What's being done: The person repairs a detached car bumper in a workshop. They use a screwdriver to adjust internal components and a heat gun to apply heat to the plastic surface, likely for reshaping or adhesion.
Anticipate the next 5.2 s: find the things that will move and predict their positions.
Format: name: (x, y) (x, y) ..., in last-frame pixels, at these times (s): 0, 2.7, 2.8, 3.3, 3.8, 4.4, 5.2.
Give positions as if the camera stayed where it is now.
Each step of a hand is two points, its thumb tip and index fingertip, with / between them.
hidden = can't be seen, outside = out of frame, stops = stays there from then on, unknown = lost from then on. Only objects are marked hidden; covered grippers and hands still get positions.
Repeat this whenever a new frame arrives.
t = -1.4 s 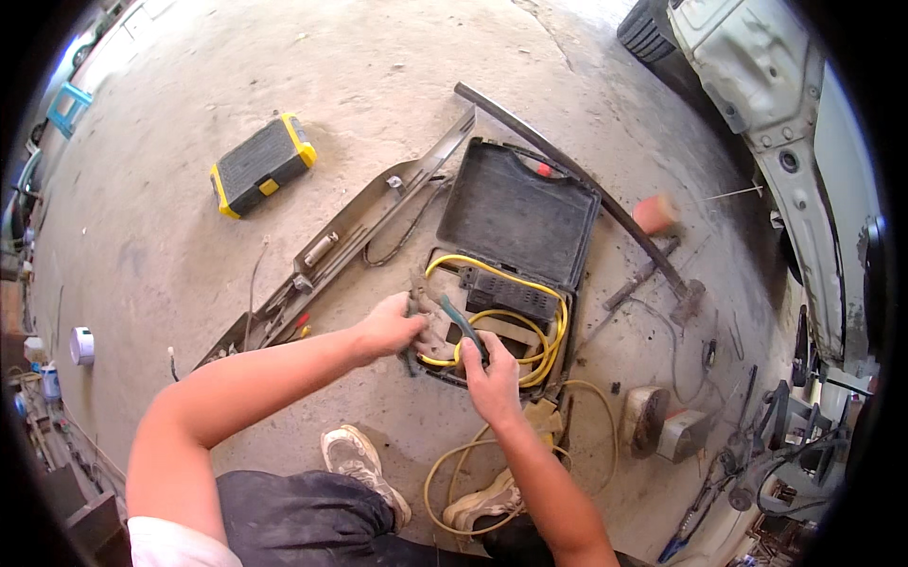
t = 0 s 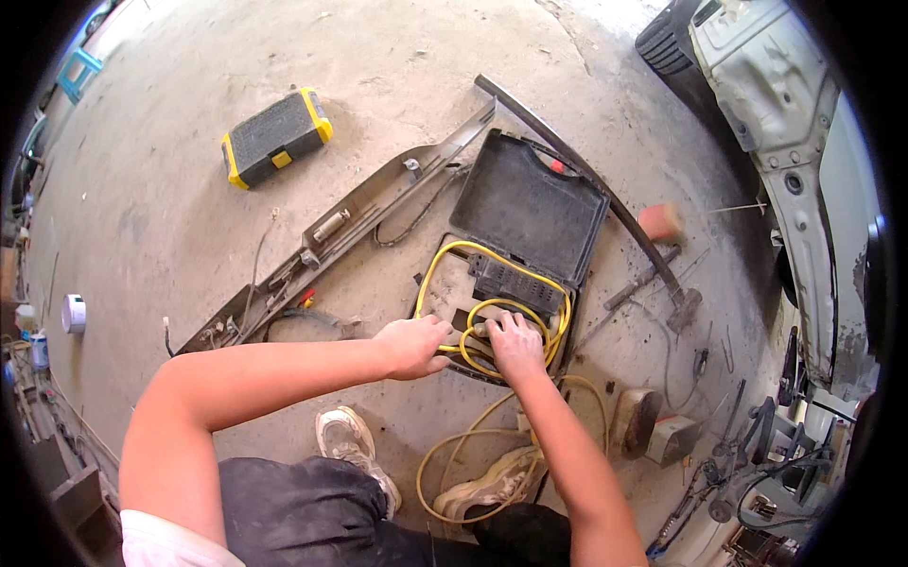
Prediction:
yellow power cord with plug: (497, 319) (327, 403) (327, 417) (373, 408) (371, 382) (398, 396) (375, 399)
yellowish extension socket block: (570, 394) (570, 394) (570, 394) (553, 404) (554, 441) (580, 441) (558, 439)
left hand: (445, 366)/(446, 334) (372, 61)/outside (450, 195)/(479, 106) (448, 395)/(439, 363) (469, 426)/(461, 398) (530, 455)/(525, 425) (440, 406)/(442, 378)
right hand: (500, 339)/(493, 326) (300, 426)/(306, 427) (318, 455)/(322, 450) (529, 418)/(556, 396) (540, 459)/(545, 440) (555, 468)/(565, 438) (557, 453)/(562, 434)

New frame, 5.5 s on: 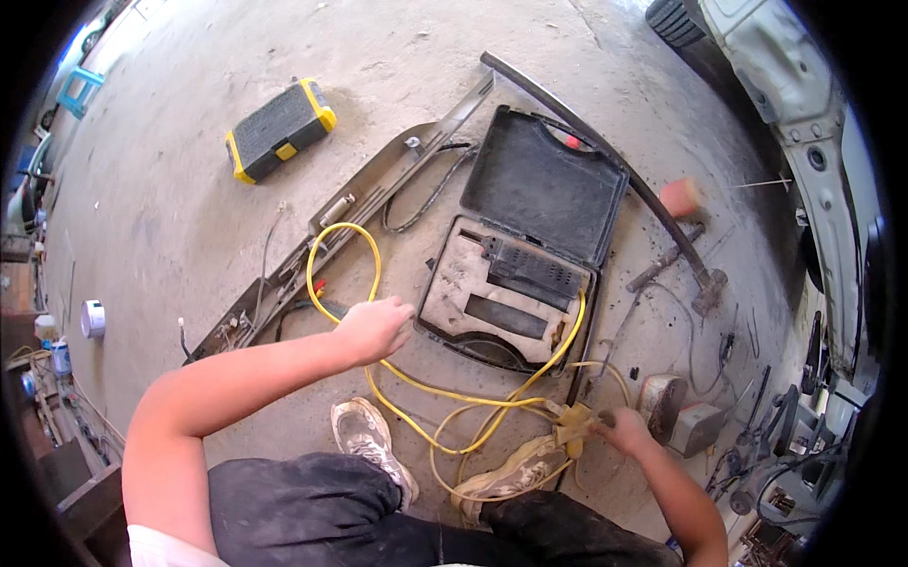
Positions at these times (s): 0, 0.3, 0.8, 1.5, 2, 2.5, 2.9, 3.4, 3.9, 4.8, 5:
yellow power cord with plug: (393, 397) (393, 397) (393, 397) (393, 397) (393, 397) (393, 397) (393, 397) (393, 397) (389, 411) (361, 332) (362, 334)
black plastic-welding heat gun: (536, 271) (536, 271) (536, 271) (536, 271) (536, 271) (536, 271) (536, 271) (519, 263) (558, 267) (537, 474) (538, 473)
small metal welding staple: hidden hidden hidden (440, 281) (466, 241) (466, 253) (466, 265) (417, 344) (388, 347) (422, 395) (422, 393)
left hand: (406, 335)/(408, 319) (436, 286)/(448, 273) (448, 269)/(451, 263) (442, 290)/(440, 286) (458, 255)/(456, 250) (461, 258)/(454, 258) (462, 269)/(458, 269) (399, 354)/(410, 345) (386, 355)/(388, 350) (415, 390)/(423, 391) (412, 388)/(423, 393)
right hand: (593, 426)/(602, 416) (596, 414)/(604, 404) (592, 435)/(600, 424) (596, 433)/(602, 421) (597, 434)/(603, 422) (598, 428)/(604, 416) (602, 405)/(606, 392) (541, 290)/(545, 249) (577, 301)/(590, 260) (550, 512)/(530, 472) (552, 510)/(531, 474)

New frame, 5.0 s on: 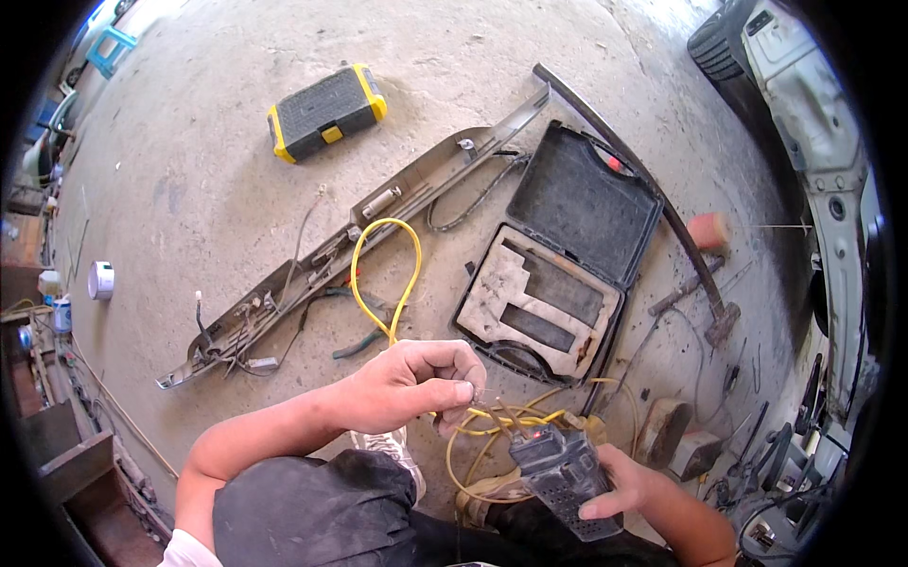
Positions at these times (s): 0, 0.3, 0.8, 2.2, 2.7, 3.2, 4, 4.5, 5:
yellow power cord with plug: (393, 329) (393, 330) (392, 333) (392, 337) (391, 341) (396, 366) (398, 356) (383, 352) (439, 391)
black plastic-welding heat gun: (566, 479) (566, 479) (562, 488) (564, 495) (564, 486) (566, 456) (536, 327) (521, 319) (663, 455)
long grey plastic bumper trim: (377, 214) (377, 214) (377, 214) (377, 214) (377, 214) (377, 214) (355, 203) (388, 156) (631, 263)
small metal welding staple: (475, 395) (475, 397) (472, 417) (479, 430) (487, 411) hidden hidden hidden hidden
left hand: (467, 390)/(474, 396) (467, 392)/(473, 399) (468, 406)/(466, 417) (469, 425)/(470, 439) (480, 408)/(483, 413) (391, 262)/(391, 246) (322, 242)/(310, 221) (319, 242)/(306, 201) (358, 506)/(302, 401)
right hand: (572, 515)/(552, 481) (572, 516)/(553, 482) (571, 525)/(547, 487) (578, 528)/(548, 492) (570, 519)/(549, 486) (566, 486)/(554, 453) (524, 356)/(555, 331) (517, 337)/(552, 282) (797, 174)/(760, 141)

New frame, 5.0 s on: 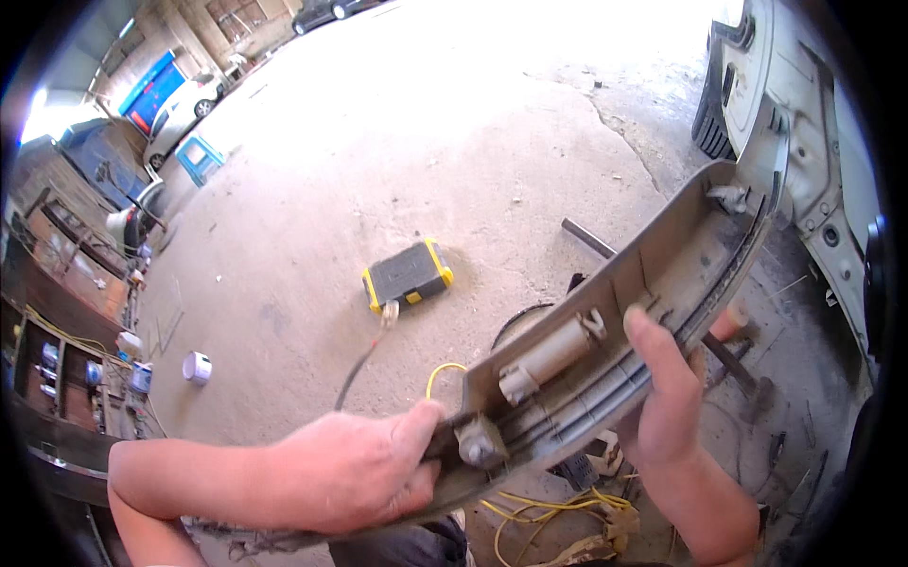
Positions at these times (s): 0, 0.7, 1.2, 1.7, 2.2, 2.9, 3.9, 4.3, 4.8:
yellow power cord with plug: (511, 503) (511, 503) (511, 503) (511, 503) (511, 503) (511, 503) (463, 423) (478, 427) (468, 430)
black plastic-welding heat gun: (575, 471) hidden hidden hidden hidden hidden (661, 518) (593, 550) (565, 554)
long grey plastic bumper trim: (546, 383) (529, 471) (512, 486) (515, 482) (527, 483) (500, 489) (517, 484) (547, 484) (547, 486)
left hand: (429, 472)/(415, 431) (474, 469)/(466, 441) (575, 380)/(570, 385) (509, 455)/(519, 425) (601, 360)/(598, 350) (560, 370)/(563, 366) (559, 419)/(558, 417) (577, 429)/(574, 430) (568, 437)/(570, 437)
right hand: (634, 316)/(632, 296) (555, 436)/(549, 411) (541, 459)/(534, 426) (545, 465)/(543, 432) (573, 437)/(564, 420) (558, 464)/(573, 421) (674, 541)/(669, 491) outside/(617, 526) outside/(598, 533)

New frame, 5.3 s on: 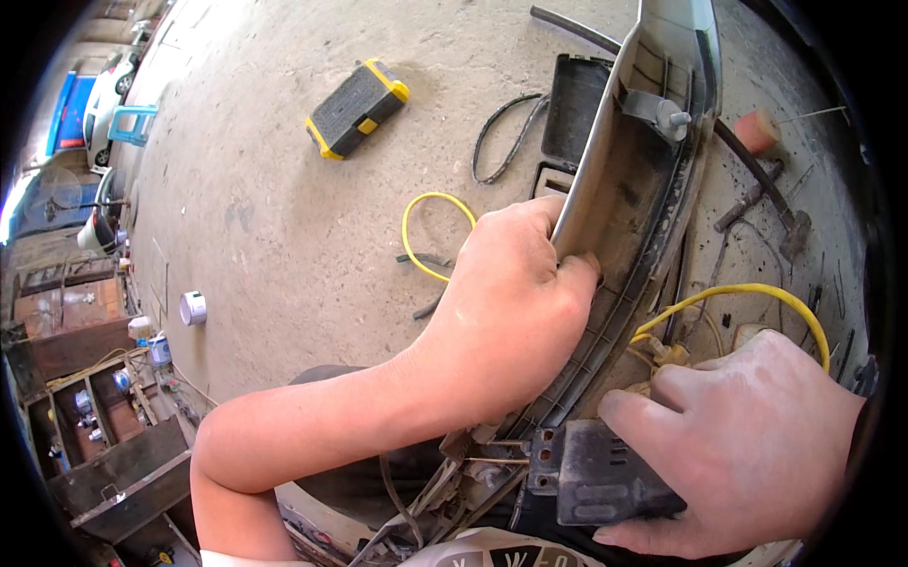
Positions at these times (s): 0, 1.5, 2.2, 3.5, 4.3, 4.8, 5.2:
black plastic-welding heat gun: (607, 472) (604, 473) (596, 477) (598, 480) (595, 487) (589, 493) (588, 493)
left hand: (598, 260)/(595, 265) (592, 260)/(595, 261) (584, 265)/(582, 269) (596, 267)/(590, 273) (594, 275)/(583, 282) stops
right hand: (623, 536)/(660, 432) (626, 533)/(642, 436) (625, 523)/(629, 431) (626, 518)/(618, 422) (647, 493)/(647, 437) (645, 488)/(652, 446) (608, 534)/(637, 442)

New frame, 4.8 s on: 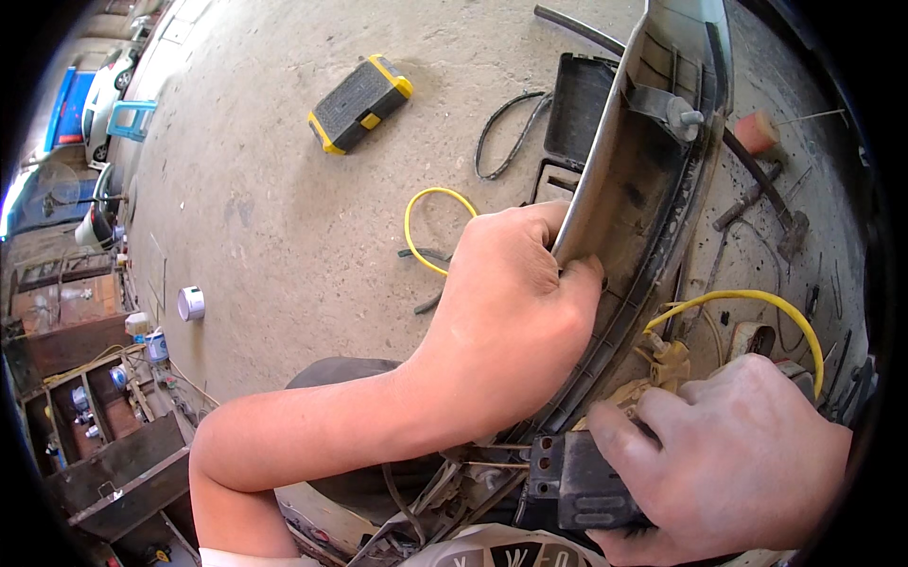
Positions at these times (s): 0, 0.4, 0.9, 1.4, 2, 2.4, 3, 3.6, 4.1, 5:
yellow power cord with plug: (424, 262) (424, 262) (417, 267) (410, 270) (423, 263) (424, 263) (408, 272) (416, 274) (435, 308) (421, 319)
black plastic-welding heat gun: (599, 479) (597, 480) (589, 478) (583, 478) (592, 481) (591, 481) (583, 479) (590, 484) (612, 475) (636, 460)
long grey plastic bumper trim: (590, 357) (589, 357) (579, 359) (573, 359) (588, 358) (588, 358) (576, 359) (590, 371) (608, 371) (636, 373)
left hand: (600, 266)/(592, 278) (598, 268)/(593, 276) (588, 265)/(579, 277) (592, 268)/(582, 276) (599, 268)/(592, 272) (599, 268)/(592, 276) (581, 271)/(574, 279) (600, 276)/(590, 284) (593, 268)/(599, 274) (646, 270)/(649, 260)
right hand: (654, 473)/(659, 432) (617, 521)/(645, 428) (612, 502)/(635, 423) (608, 523)/(640, 432) (614, 523)/(644, 432) (633, 506)/(649, 427) (585, 543)/(619, 420) (606, 538)/(640, 430) (614, 522)/(631, 422) (656, 518)/(634, 394)

